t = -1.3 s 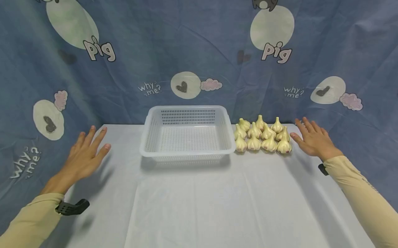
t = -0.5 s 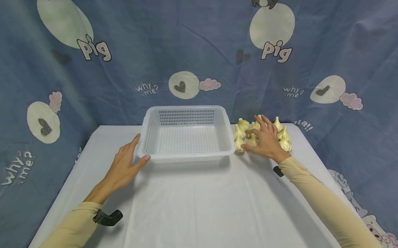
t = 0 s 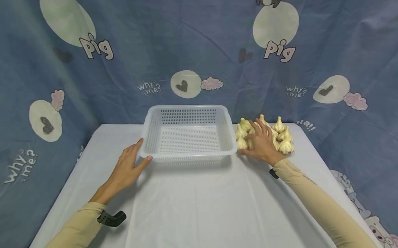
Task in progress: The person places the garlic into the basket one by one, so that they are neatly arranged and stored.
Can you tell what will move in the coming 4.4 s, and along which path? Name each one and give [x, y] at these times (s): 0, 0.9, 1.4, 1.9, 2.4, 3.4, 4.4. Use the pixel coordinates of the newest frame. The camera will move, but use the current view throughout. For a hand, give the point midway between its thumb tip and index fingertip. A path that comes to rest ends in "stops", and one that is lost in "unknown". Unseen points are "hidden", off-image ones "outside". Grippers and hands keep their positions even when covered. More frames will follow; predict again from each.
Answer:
garlic bulb: [242, 143] [242, 137] [246, 122] [234, 114] [214, 111] [182, 114] [169, 119]
right hand: [235, 146] [238, 137] [241, 123] [229, 115] [211, 111] [179, 115] [166, 121]

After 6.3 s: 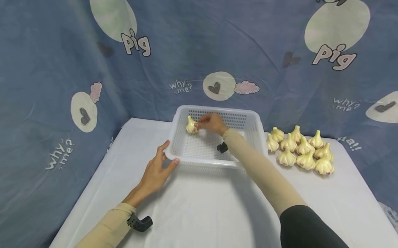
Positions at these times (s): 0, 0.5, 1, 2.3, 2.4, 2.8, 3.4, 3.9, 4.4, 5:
garlic bulb: [286, 158] [286, 158] [286, 158] [286, 158] [286, 158] [286, 158] [286, 158] [286, 158] [287, 150] [281, 131]
right hand: [193, 124] [206, 111] [236, 115] [281, 155] [281, 156] [282, 159] [280, 160] [279, 161] [279, 153] [273, 137]

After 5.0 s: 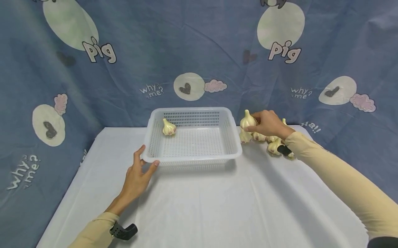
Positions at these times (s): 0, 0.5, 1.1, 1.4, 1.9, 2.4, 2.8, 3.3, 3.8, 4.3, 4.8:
garlic bulb: [248, 122] [232, 116] [211, 118] [204, 121] [198, 123] [190, 127] [187, 129] [186, 128] stops
right hand: [244, 128] [226, 122] [206, 122] [199, 125] [193, 126] [186, 130] [183, 132] [182, 131] [182, 132] [181, 131] [186, 124]

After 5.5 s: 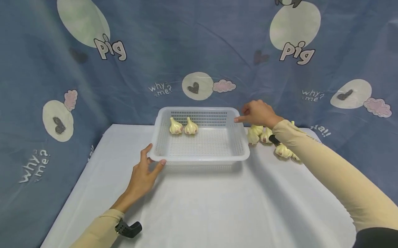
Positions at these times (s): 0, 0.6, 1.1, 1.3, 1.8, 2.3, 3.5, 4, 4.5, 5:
garlic bulb: [283, 151] [283, 151] [283, 151] [283, 151] [281, 151] [281, 150] [279, 148] [277, 136] [260, 124] [237, 118]
right hand: [232, 119] [271, 136] [277, 146] [277, 145] [275, 150] [274, 150] [272, 148] [269, 136] [253, 125] [231, 118]

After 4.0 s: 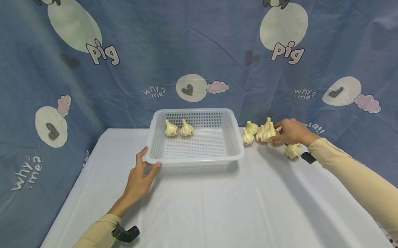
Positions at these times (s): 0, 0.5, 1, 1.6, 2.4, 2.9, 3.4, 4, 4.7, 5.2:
garlic bulb: [271, 134] [254, 123] [231, 118] [214, 119] [205, 123] [201, 126] stops
right hand: [263, 135] [248, 124] [226, 119] [208, 120] [200, 124] [197, 128] [197, 129] [198, 130] [198, 129] [203, 119]

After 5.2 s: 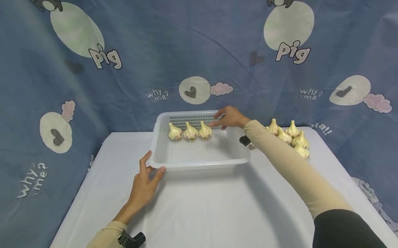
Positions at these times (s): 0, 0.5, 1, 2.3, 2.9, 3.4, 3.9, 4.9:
garlic bulb: [302, 152] [302, 152] [302, 152] [301, 153] [300, 154] [300, 154] [301, 151] [278, 129]
right hand: [206, 122] [234, 116] [264, 125] [296, 152] [294, 154] [293, 154] [294, 150] [272, 131]

